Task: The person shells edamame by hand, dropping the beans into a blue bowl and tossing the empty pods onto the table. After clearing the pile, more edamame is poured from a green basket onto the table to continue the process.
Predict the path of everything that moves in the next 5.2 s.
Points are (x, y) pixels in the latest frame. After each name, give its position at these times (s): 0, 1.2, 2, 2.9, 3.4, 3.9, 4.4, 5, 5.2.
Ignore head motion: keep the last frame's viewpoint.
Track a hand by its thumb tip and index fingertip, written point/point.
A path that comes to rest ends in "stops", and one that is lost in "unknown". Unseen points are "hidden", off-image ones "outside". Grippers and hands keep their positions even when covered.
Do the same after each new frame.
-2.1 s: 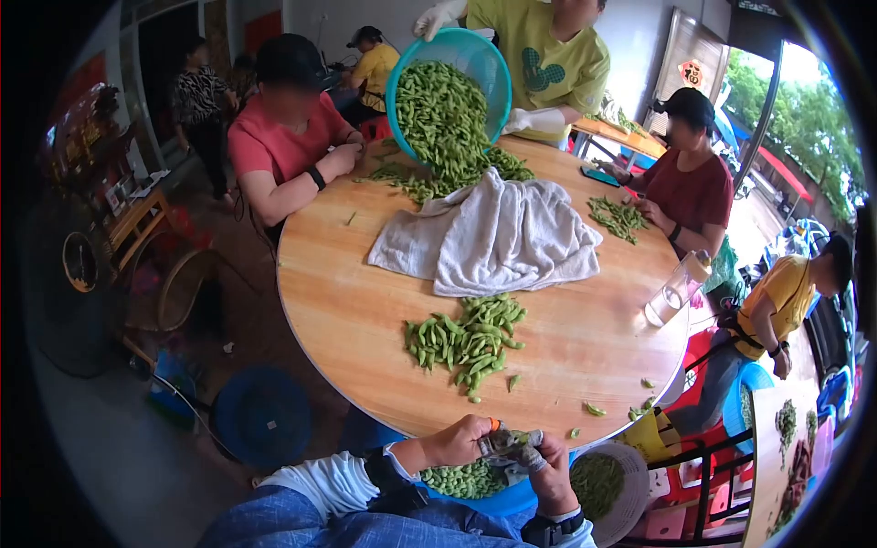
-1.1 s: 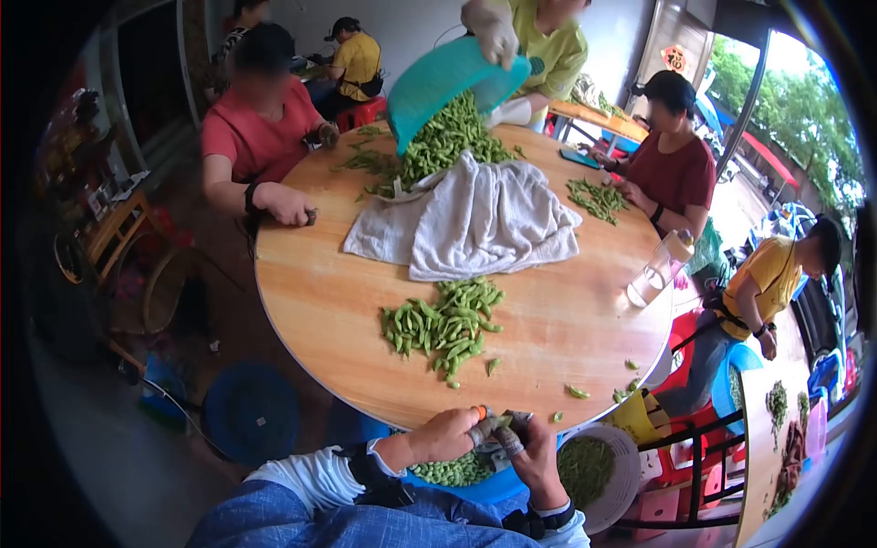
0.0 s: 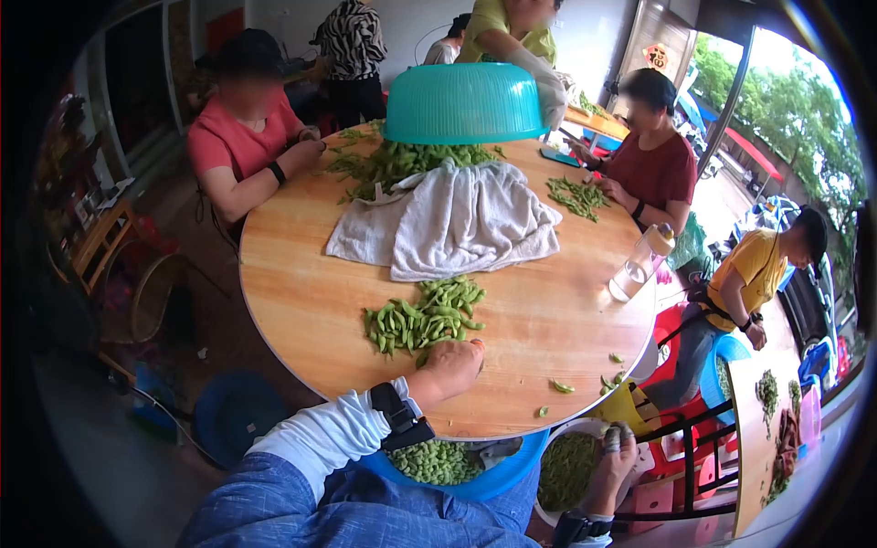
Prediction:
green edamame pod: hidden hidden hidden hidden (439, 360) (437, 408) (480, 423) stops
left hand: (477, 366)/(471, 357) (464, 418)/(473, 428) (471, 424)/(474, 434) (464, 424)/(467, 430) (440, 373)/(429, 366) (445, 399)/(440, 390) (476, 427)/(475, 424) (476, 430)/(475, 429) (468, 432)/(467, 418)
right hand: (615, 429)/(618, 423) (489, 424)/(485, 413) (489, 429)/(479, 422) (477, 441)/(477, 433) (575, 432)/(577, 421) (495, 419)/(494, 405) (495, 420)/(482, 417) stops

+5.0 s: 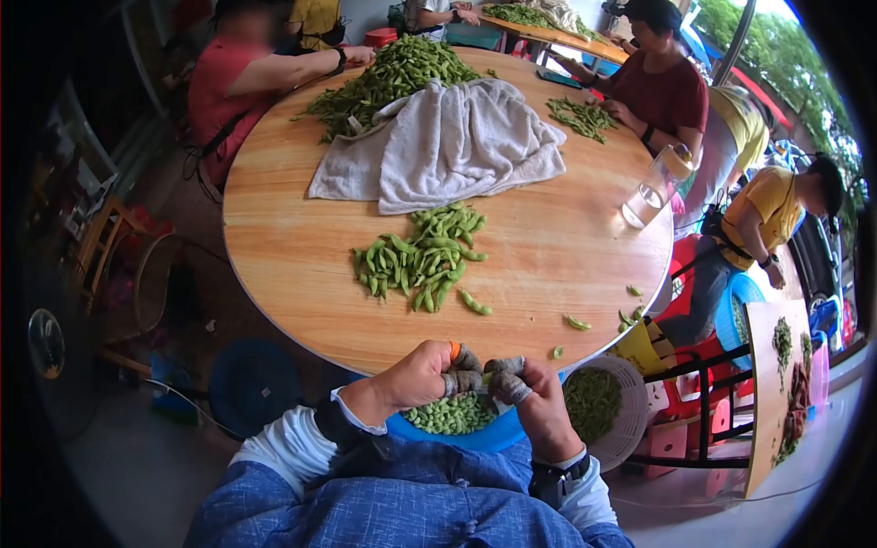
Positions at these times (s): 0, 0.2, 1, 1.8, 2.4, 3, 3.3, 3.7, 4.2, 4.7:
green edamame pod: (486, 377) (485, 374) (471, 374) (484, 371) (469, 371) (476, 366) (477, 365) (498, 372) hidden hidden
green edamame pod: (474, 303) (474, 303) (474, 303) (474, 303) (474, 303) (474, 303) (474, 303) (474, 303) (468, 323) (462, 342)
left hand: (481, 382)/(480, 380) (473, 384)/(470, 367) (488, 384)/(481, 382) (488, 389)/(478, 381) (465, 370)/(476, 371) (471, 369)/(472, 367) (469, 368)/(471, 360) (473, 380)/(480, 368) (487, 322)/(478, 305) (466, 351)/(465, 338)
right hand: (500, 376)/(490, 369) (503, 374)/(491, 368) (495, 379)/(487, 368) (492, 380)/(483, 367) (485, 384)/(480, 369) (480, 382)/(475, 371) (481, 375)/(477, 367) (514, 374)/(508, 362) (592, 372)/(588, 359) (503, 361)/(503, 337)

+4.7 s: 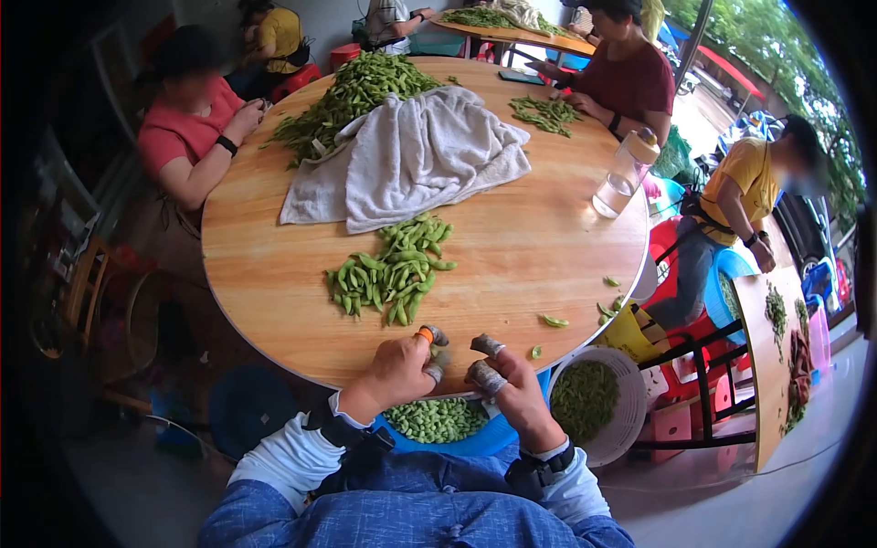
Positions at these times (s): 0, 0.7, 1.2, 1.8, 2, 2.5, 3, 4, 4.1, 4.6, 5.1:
green edamame pod: (434, 352) (459, 382) (455, 363) (464, 375) (468, 375) (460, 372) (456, 375) (446, 378) (443, 376) (439, 381) (434, 383)
left hand: (440, 360)/(438, 347) (455, 381)/(458, 370) (455, 386)/(460, 388) (440, 399)/(448, 382) (439, 395)/(439, 386) (443, 378)/(447, 383) (464, 385)/(465, 382) (447, 389)/(451, 388) (441, 386)/(449, 386) (450, 395)/(441, 384) (437, 393)/(443, 396)
right hand: (475, 367)/(475, 343) (480, 376)/(466, 360) (489, 375)/(484, 356) (476, 388)/(465, 379) (474, 384)/(465, 377) (469, 383)/(462, 376) (465, 385)/(460, 377) (464, 389)/(458, 385) (457, 389)/(452, 382) (455, 386)/(452, 380) (452, 396)/(447, 393)

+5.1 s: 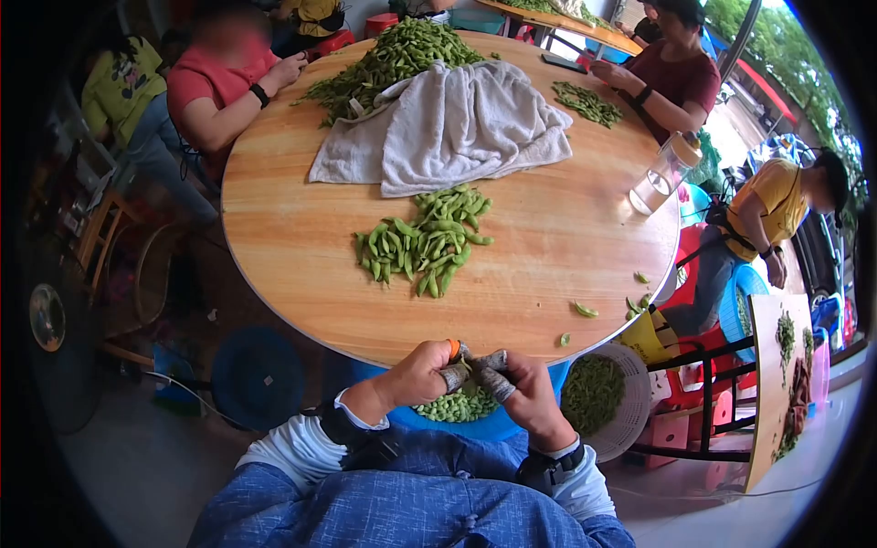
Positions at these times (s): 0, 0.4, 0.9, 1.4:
green edamame pod: (467, 362) (589, 355) hidden hidden
green edamame pod: hidden hidden (419, 287) (481, 359)
left hand: (466, 372)/(472, 376) (460, 369)/(459, 358) (438, 303)/(432, 306) (473, 361)/(468, 367)
right hand: (483, 377)/(478, 373) (607, 355)/(606, 346) (525, 363)/(520, 349) (501, 360)/(485, 362)

